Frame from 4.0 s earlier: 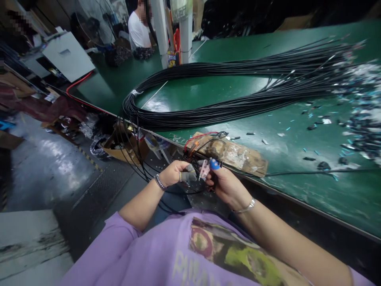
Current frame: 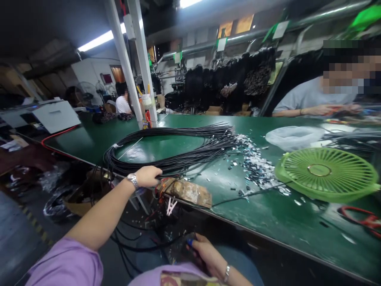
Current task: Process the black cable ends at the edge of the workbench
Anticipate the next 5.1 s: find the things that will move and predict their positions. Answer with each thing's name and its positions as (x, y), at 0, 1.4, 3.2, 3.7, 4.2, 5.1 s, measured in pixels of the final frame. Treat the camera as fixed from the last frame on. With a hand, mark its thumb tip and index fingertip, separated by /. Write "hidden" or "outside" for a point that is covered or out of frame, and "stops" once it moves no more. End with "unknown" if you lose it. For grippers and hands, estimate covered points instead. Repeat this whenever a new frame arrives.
small bunch of black cables: (161, 245) (160, 232) (160, 245) (161, 236) (160, 239) (156, 233)
left hand: (155, 178)/(156, 179) (149, 242)/(148, 240) unknown
right hand: (187, 241)/(189, 244) (180, 208)/(176, 214) (168, 256)/(167, 251) (167, 251)/(172, 250) (168, 247)/(172, 249) (168, 240)/(172, 246)

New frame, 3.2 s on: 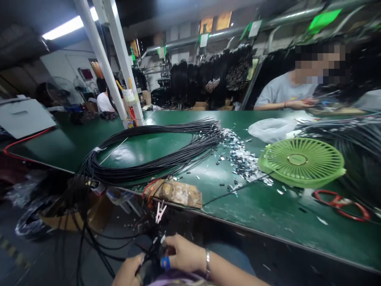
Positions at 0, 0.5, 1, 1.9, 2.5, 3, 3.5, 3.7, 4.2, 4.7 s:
small bunch of black cables: (152, 256) (153, 246) (152, 250) (147, 245) (148, 244) (152, 245) (151, 254) (163, 271) (166, 272) (157, 248)
right hand: (162, 267)/(160, 260) (160, 264)/(165, 259) (160, 259)/(166, 259) (160, 251)/(165, 256) (162, 254)/(165, 260) (160, 270)/(172, 274) (161, 256)/(166, 259) (160, 257)/(167, 256) (163, 252)/(170, 257) (162, 259)/(168, 260)

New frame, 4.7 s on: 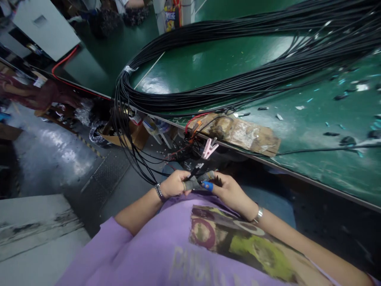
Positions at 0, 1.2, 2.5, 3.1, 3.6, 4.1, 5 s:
small bunch of black cables: (193, 175) (190, 175) (194, 181) (196, 186) (196, 181) stops
left hand: (203, 188)/(191, 191) (201, 181)/(194, 186) (194, 186)/(190, 189) (192, 192)/(192, 194) (193, 186)/(188, 189) (196, 189)/(191, 192) (198, 187)/(194, 190)
right hand: (199, 184)/(203, 185) (200, 182)/(203, 179) (205, 184)/(207, 175) (203, 183)/(206, 182) (205, 189)/(211, 185) (206, 185)/(203, 181) (198, 182)/(202, 177)

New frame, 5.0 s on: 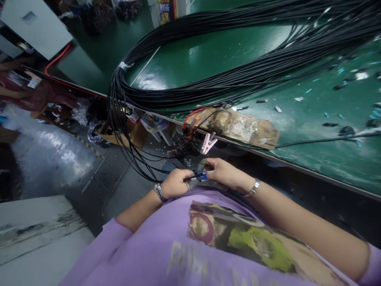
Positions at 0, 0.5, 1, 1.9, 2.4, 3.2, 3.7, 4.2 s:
small bunch of black cables: (196, 176) (194, 171) (194, 172) (194, 171) (196, 175) (187, 168) (184, 166) (183, 162)
left hand: (198, 183)/(194, 186) (198, 180)/(194, 182) (197, 180)/(193, 182) (193, 180)/(193, 182) (197, 181)/(194, 184) (200, 178)/(187, 183) (196, 177)/(187, 186) (194, 170)/(191, 177)
right hand: (198, 178)/(202, 172) (198, 174)/(204, 173) (202, 172)/(205, 167) (208, 185)/(201, 184) (205, 177)/(208, 172) (200, 185)/(194, 169) (200, 177)/(204, 183) (198, 174)/(204, 175)

